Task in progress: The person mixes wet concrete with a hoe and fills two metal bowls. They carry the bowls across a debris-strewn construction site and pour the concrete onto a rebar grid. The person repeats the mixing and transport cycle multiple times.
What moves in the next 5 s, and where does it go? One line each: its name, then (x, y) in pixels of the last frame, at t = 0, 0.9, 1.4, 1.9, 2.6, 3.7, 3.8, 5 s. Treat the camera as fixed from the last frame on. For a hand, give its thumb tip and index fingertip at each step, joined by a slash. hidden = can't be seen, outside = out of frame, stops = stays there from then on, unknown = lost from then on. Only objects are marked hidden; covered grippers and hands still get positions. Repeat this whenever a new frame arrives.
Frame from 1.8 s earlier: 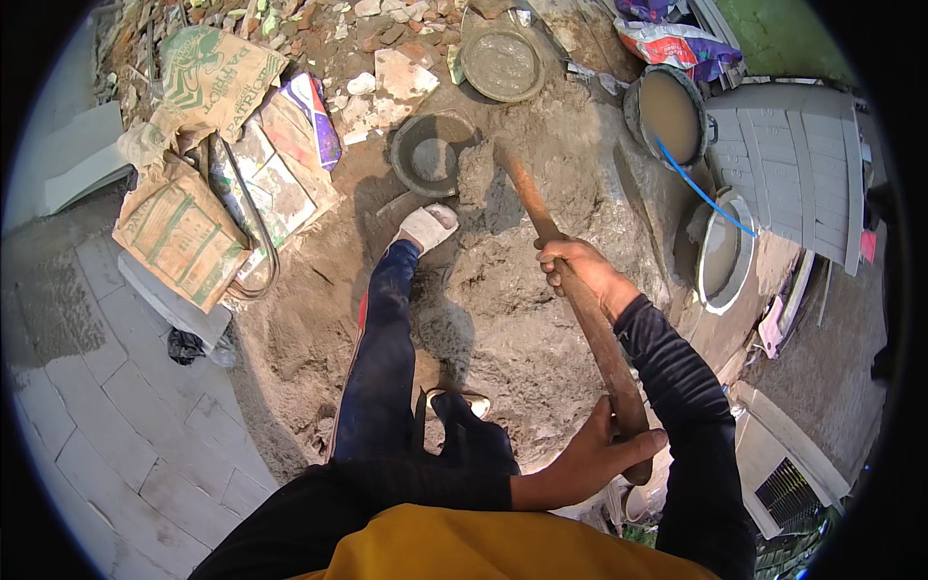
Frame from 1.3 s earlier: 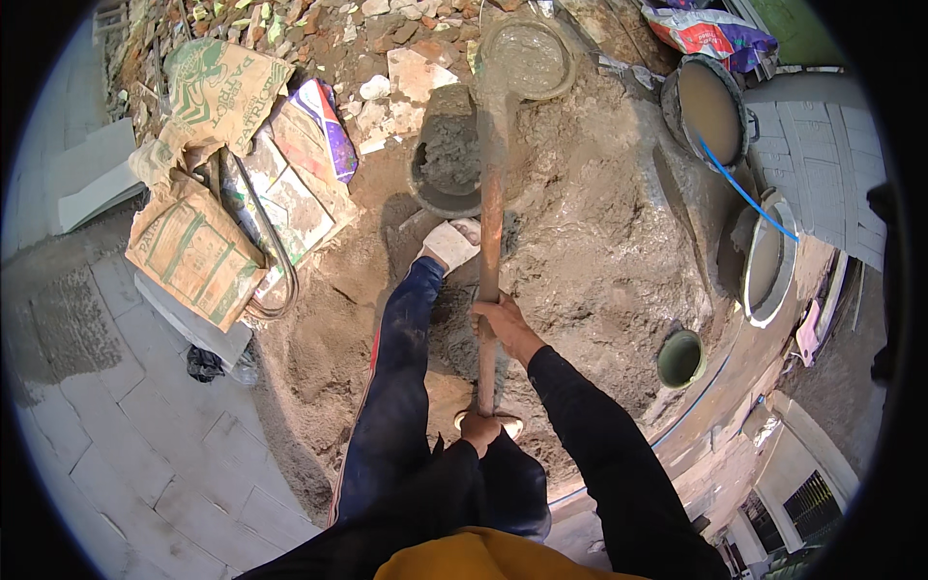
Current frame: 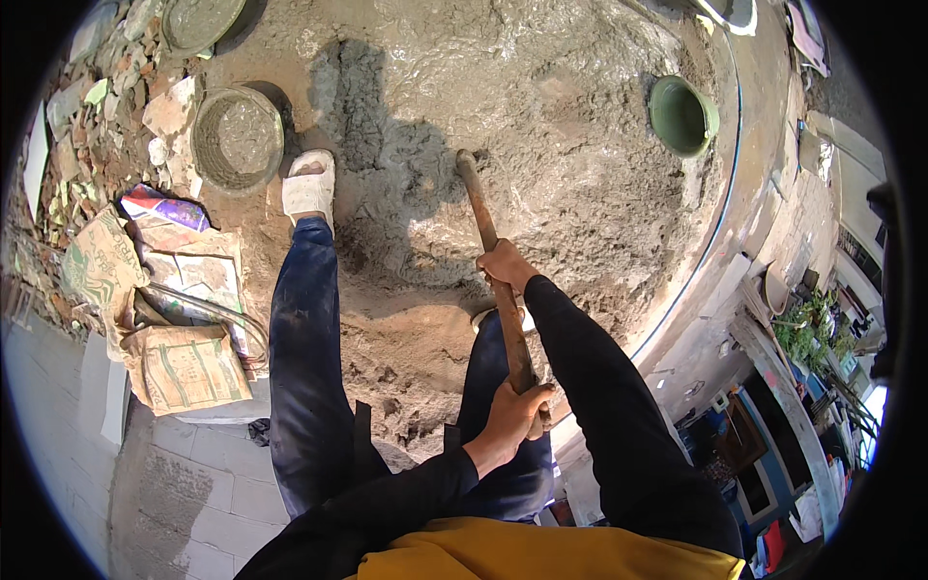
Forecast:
wooden-handled hoe: (497, 268) (285, 188) (320, 188) (472, 164) (581, 173) (523, 144) (523, 144) hidden
round bucket of concrete: (239, 138) (239, 138) (239, 138) (239, 138) (239, 138) (163, 238) (158, 247) (67, 238)
left hand: (554, 386)/(546, 389) (592, 454)/(579, 386) (475, 338)/(469, 340) (336, 333)/(335, 310) (250, 324)/(244, 311) (151, 239)/(163, 255) (146, 264)/(158, 286) (48, 283)/(48, 294)
right hand: (482, 260)/(493, 259) (326, 280)/(330, 248) (341, 295)/(349, 271) (459, 195)/(479, 186) (646, 250)/(658, 220) (496, 253)/(507, 257) (482, 229)/(486, 242) (170, 28)/(197, 9)

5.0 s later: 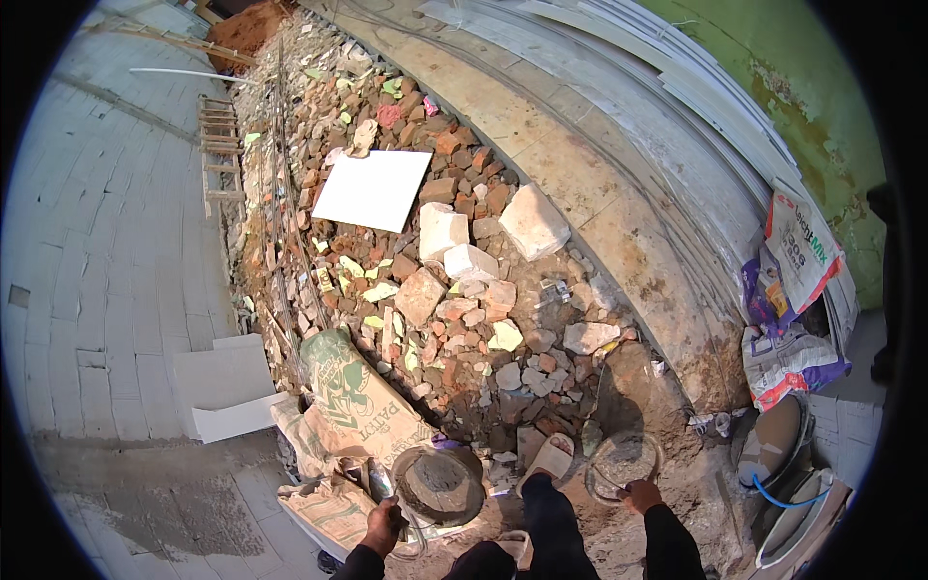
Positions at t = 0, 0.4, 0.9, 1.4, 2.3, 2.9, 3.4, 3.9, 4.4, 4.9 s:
round bucket of concrete: (436, 486) (372, 467) (348, 377) (365, 217) (345, 83) (324, 53) (307, 39) (304, 38) (297, 25) (289, 19)
round bucket of concrete: (624, 467) (658, 473) (718, 413) (686, 176) (506, 1) outside outside outside outside outside
left hand: (395, 496)/(393, 508) (316, 469)/(328, 479) (283, 368)/(298, 374) (288, 212)/(313, 211) (307, 77)/(319, 75) (289, 51)/(298, 50) (280, 35)/(290, 38) (277, 35)/(285, 39) (277, 23)/(283, 25) (271, 16)/(277, 18)
right hand: (616, 493)/(630, 500) (687, 484)/(679, 499) (780, 426)/(765, 442) (735, 178)/(722, 188) outside outside outside outside outside outside

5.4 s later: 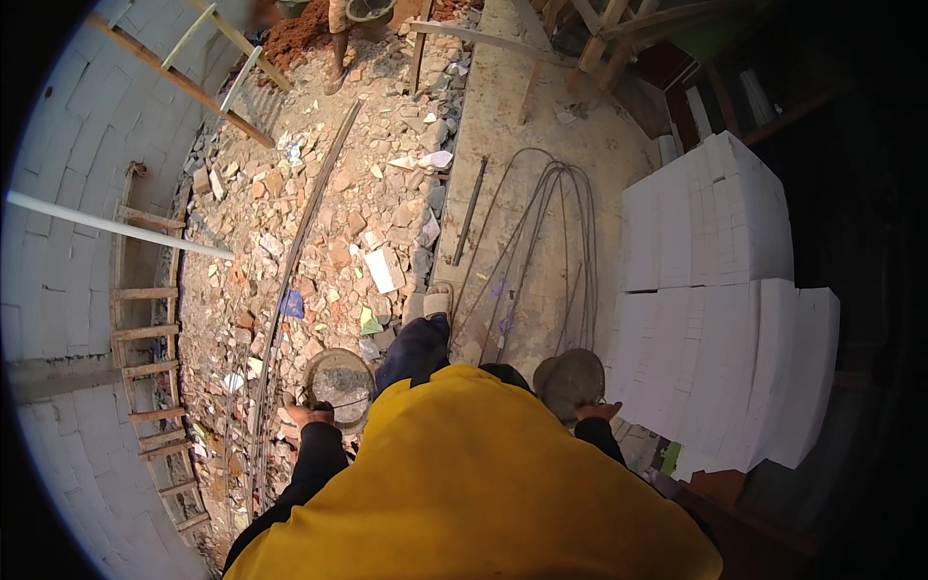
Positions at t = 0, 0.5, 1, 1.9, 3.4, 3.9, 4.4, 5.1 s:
round bucket of concrete: (339, 387) (332, 295) (325, 233) (281, 88) outside outside outside outside
round bucket of concrete: (570, 384) (571, 277) (551, 188) (441, 88) outside outside outside outside
left hand: (290, 398)/(304, 401) (291, 314)/(307, 315) (271, 249)/(291, 249) (249, 92)/(258, 93) outside outside outside outside
right hand: (623, 400)/(604, 399) (628, 284)/(609, 291) (601, 183)/(584, 198) (467, 92)/(458, 91) outside outside outside outside

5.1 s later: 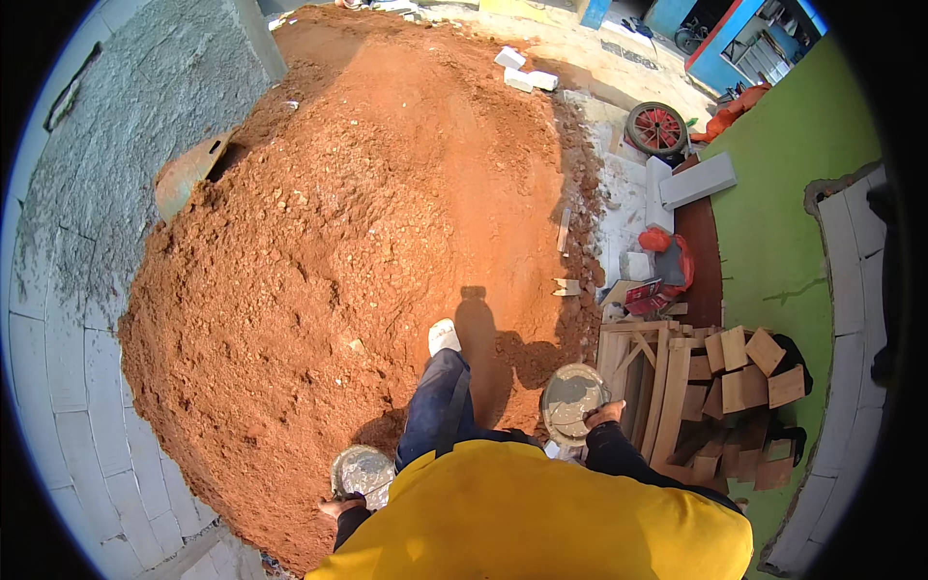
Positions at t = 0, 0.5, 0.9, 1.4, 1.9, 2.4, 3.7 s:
round bucket of concrete: (364, 477) (343, 269) (336, 154) (334, 102) (292, 25) (298, 5) (301, 8)
round bucket of concrete: (574, 403) (599, 282) (569, 155) (532, 36) outside outside outside
left hand: (315, 498)/(330, 497) (286, 300)/(310, 301) (272, 166)/(297, 165) (280, 118)/(301, 113) (251, 36)/(272, 29) (263, 12)/(279, 7) (303, 9)/(302, 8)
right hand: (623, 402)/(600, 405) (646, 283)/(636, 280) (611, 156)/(599, 158) (572, 22)/(562, 23) outside outside outside

